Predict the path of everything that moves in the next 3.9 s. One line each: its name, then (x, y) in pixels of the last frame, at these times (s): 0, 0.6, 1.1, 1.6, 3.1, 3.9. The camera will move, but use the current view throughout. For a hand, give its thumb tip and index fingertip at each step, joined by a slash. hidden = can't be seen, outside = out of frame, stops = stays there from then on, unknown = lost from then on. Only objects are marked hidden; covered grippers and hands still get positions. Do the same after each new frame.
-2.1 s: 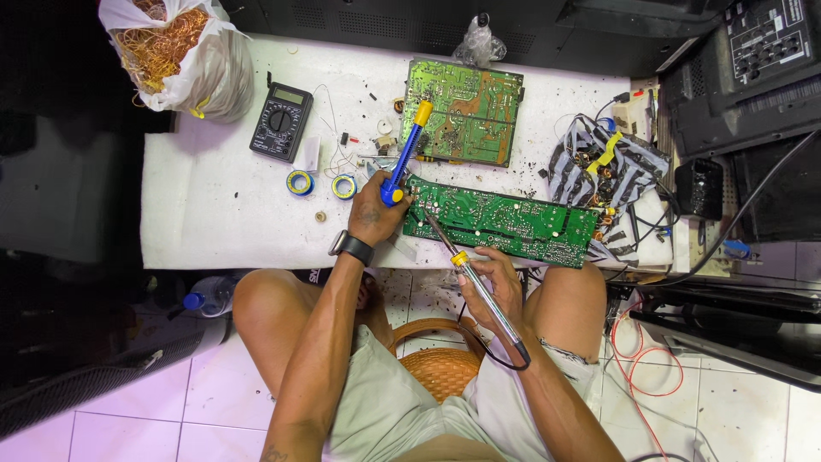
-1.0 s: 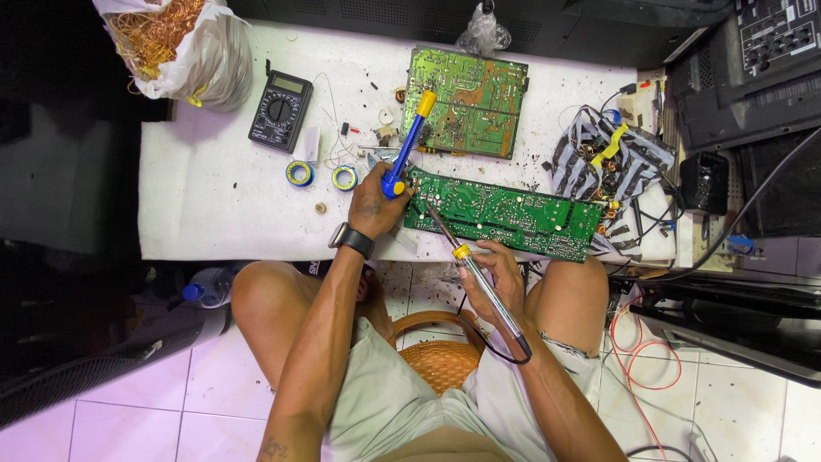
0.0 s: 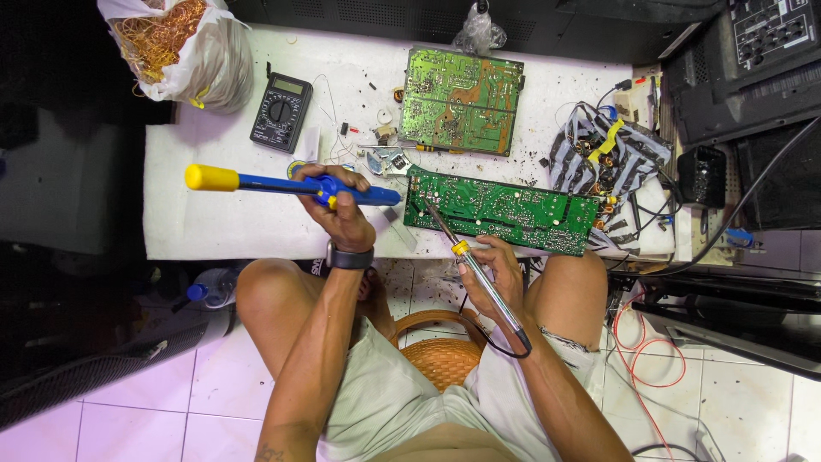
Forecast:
blue and yellow desoldering pump: (323, 189) (343, 192) (344, 189) (343, 188) (356, 189) (362, 191)
left hand: (345, 192)/(319, 169) (358, 195)/(339, 172) (358, 192)/(340, 169) (359, 190)/(340, 167) (375, 195)/(354, 167) (382, 203)/(364, 175)

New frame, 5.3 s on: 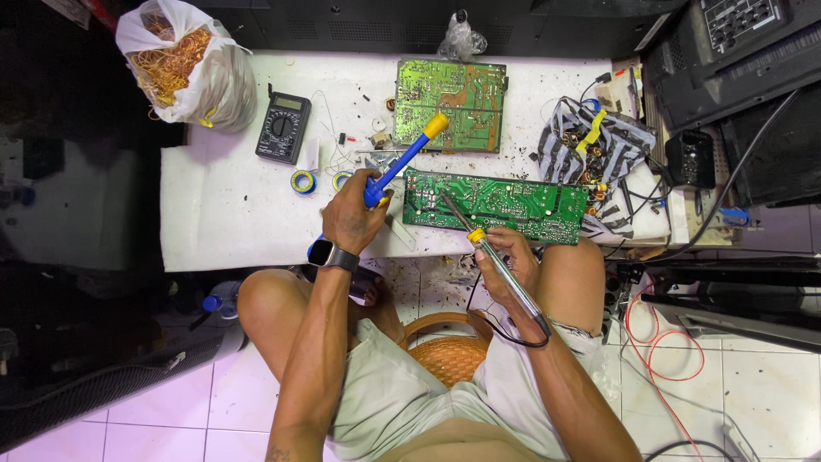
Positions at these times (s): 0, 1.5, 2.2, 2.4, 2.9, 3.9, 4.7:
soldering iron with yellow collar: (491, 257) (488, 258) (492, 250) (495, 248) (501, 247) stops
left hand: (391, 194)/(376, 175) (396, 191)/(383, 176) (376, 202)/(359, 159) (377, 199)/(363, 158) (423, 210)/(406, 191) (422, 207)/(415, 191) (391, 194)/(380, 174)
right hand: (478, 251)/(489, 242) (475, 254)/(487, 242) (480, 247)/(496, 232) stops

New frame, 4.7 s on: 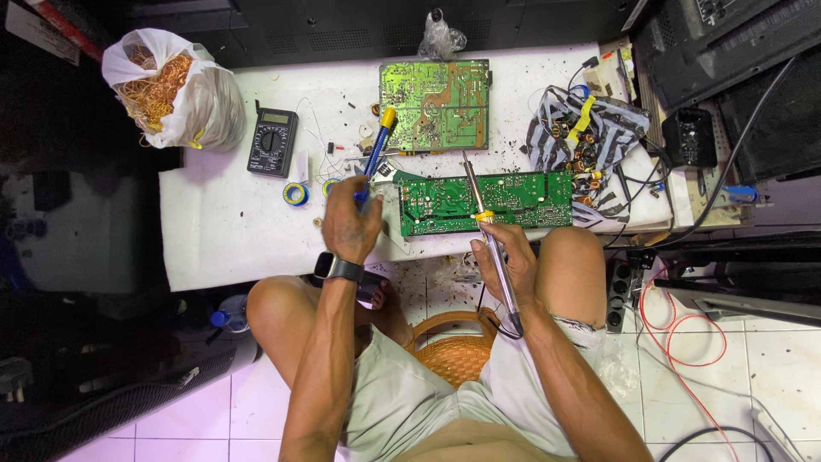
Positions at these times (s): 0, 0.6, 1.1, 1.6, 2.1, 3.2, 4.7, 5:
soldering iron with yellow collar: (491, 241) (489, 242) (489, 255) (484, 263) stops
left hand: (378, 198)/(365, 179) (380, 201)/(373, 184) (385, 195)/(391, 183) (404, 203)/(410, 194) (405, 203)/(413, 195) (407, 206)/(413, 198) (391, 195)/(388, 174) (369, 199)/(351, 175)
right hand: (475, 242)/(481, 226) (474, 244)/(480, 228) (474, 249)/(477, 236) (472, 257)/(473, 249) stops

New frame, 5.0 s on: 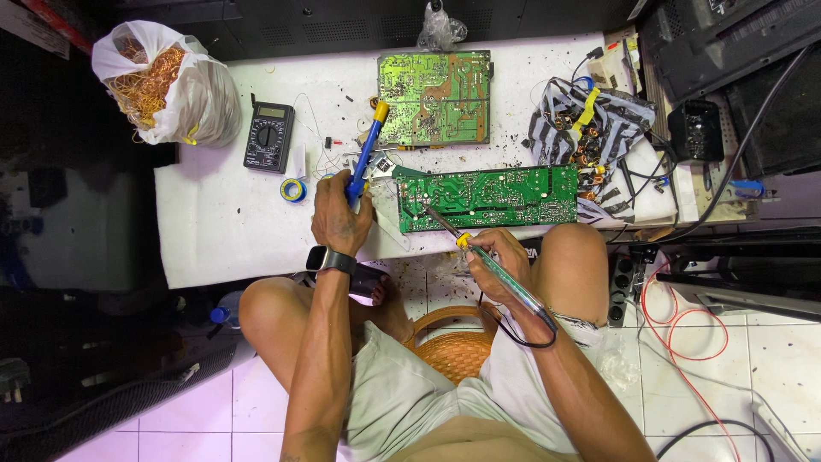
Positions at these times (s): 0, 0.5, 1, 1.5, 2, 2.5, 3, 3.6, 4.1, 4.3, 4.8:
blue and yellow desoldering pump: (354, 189) (356, 189) (276, 186) (225, 240) (280, 208) (273, 230) (268, 238) (278, 244) (249, 247) (244, 261) (243, 263)
left hand: (367, 197)/(350, 172) (361, 208)/(341, 186) (274, 211)/(256, 181) (271, 258)/(258, 230) (315, 212)/(305, 213) (302, 221)/(299, 223) (294, 225)/(287, 228) (312, 227)/(303, 234) (287, 239)/(274, 233) (293, 255)/(269, 243) (300, 256)/(270, 247)

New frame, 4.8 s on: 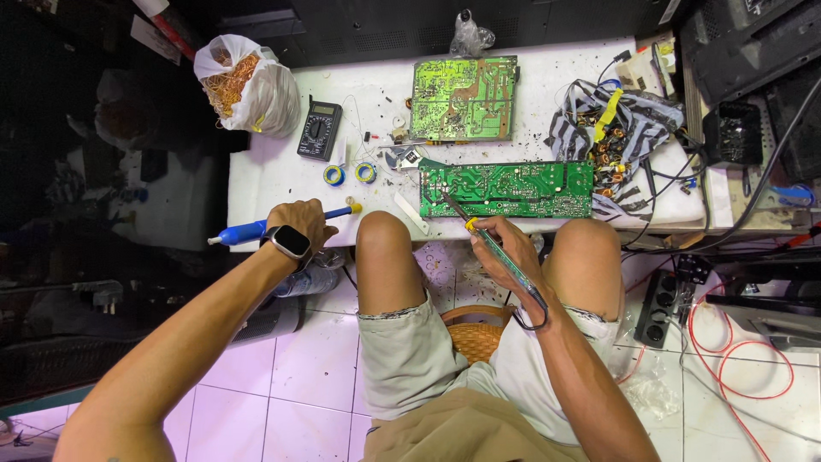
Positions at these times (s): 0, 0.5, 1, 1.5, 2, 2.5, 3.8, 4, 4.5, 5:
blue and yellow desoldering pump: (285, 226) (292, 161) (362, 166) (376, 175) stops
soldering iron with yellow collar: (489, 243) (491, 245) (497, 232) (500, 221) stops
left hand: (333, 229)/(310, 219) (324, 171)/(292, 160) (364, 170)/(362, 145) (385, 181)/(378, 157) (391, 188)/(389, 166) (385, 190)/(383, 169) stops
right hand: (475, 242)/(478, 227) (477, 240)/(478, 226) (483, 224)/(487, 212) stops

